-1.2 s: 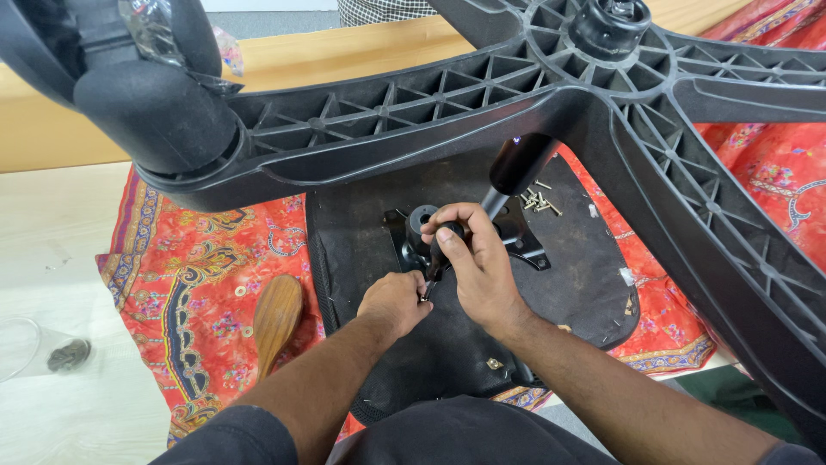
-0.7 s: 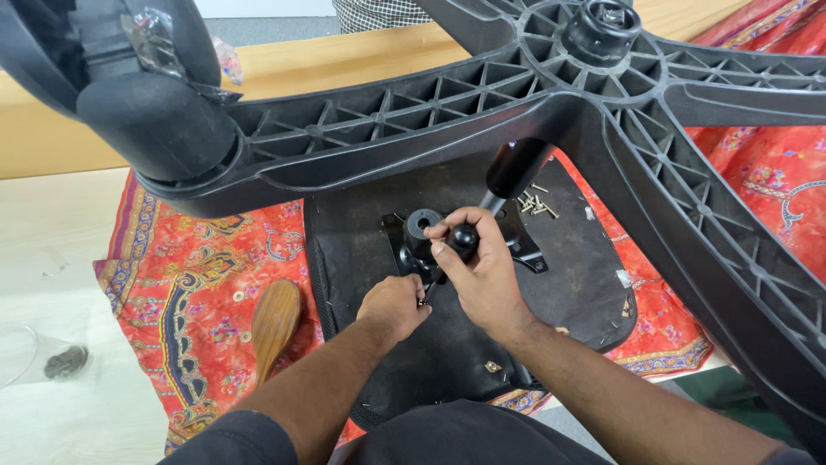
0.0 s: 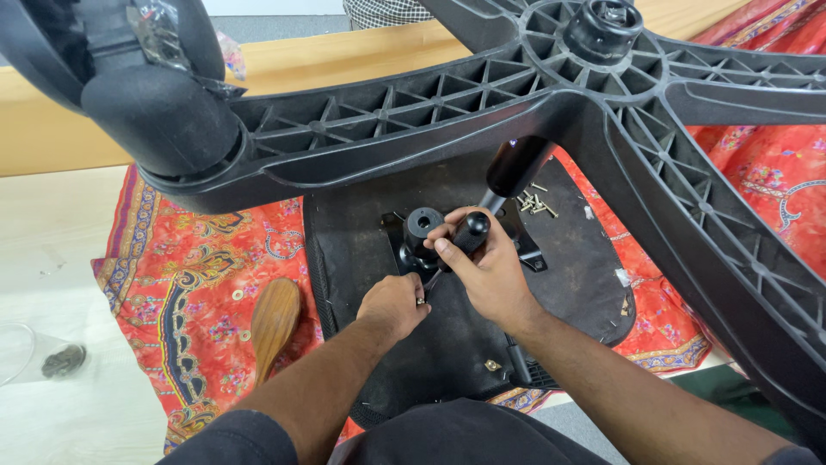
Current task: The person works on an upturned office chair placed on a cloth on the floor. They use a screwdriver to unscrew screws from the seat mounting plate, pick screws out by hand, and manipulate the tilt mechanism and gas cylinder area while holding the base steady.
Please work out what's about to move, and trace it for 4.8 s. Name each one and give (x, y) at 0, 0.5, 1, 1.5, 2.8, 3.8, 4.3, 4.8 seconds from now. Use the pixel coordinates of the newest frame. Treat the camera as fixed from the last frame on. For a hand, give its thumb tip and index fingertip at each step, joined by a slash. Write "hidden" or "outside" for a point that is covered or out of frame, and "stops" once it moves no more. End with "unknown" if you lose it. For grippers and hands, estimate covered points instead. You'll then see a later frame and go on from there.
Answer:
black-handled screwdriver: (460, 247) (455, 253) (433, 319) (434, 326) stops
small metal screw: (421, 301) (420, 299) (417, 294) (414, 289) (407, 289) (410, 302) (423, 286) (426, 284)
left hand: (426, 309)/(416, 301) (423, 304)/(416, 294) (414, 308)/(411, 291) (416, 296)/(410, 286) (410, 297)/(405, 288) (415, 313)/(409, 299) (416, 288)/(414, 287) (422, 278)/(426, 277)
right hand: (442, 242)/(445, 222) (453, 263)/(449, 230) (443, 333)/(416, 305) (463, 323)/(438, 311) (432, 297)/(429, 293) (439, 280)/(438, 273) (432, 294)/(431, 288) (432, 282)/(430, 283)

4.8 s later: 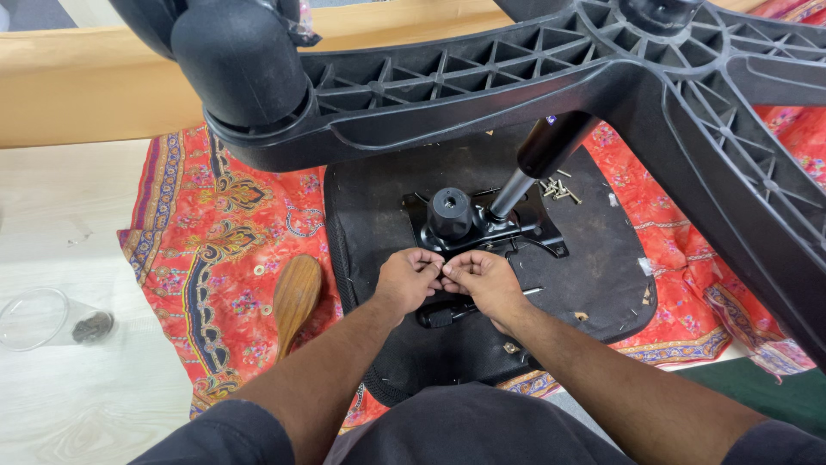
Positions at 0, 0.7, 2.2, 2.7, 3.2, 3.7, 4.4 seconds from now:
small metal screw: (441, 270) (446, 271) (442, 275) (444, 281) (477, 258) (438, 279) (409, 271)
left hand: (438, 263)/(441, 263) (439, 268)/(445, 266) (442, 278)/(439, 274) (401, 289)/(367, 254) (431, 295)/(417, 267) (441, 285)/(435, 271) (408, 292)/(405, 269)
right hand: (447, 267)/(445, 268) (447, 273)/(450, 268) (446, 284)/(444, 276) (444, 285)/(447, 279) (473, 263)/(474, 256) (448, 283)/(445, 274) (449, 298)/(448, 286)

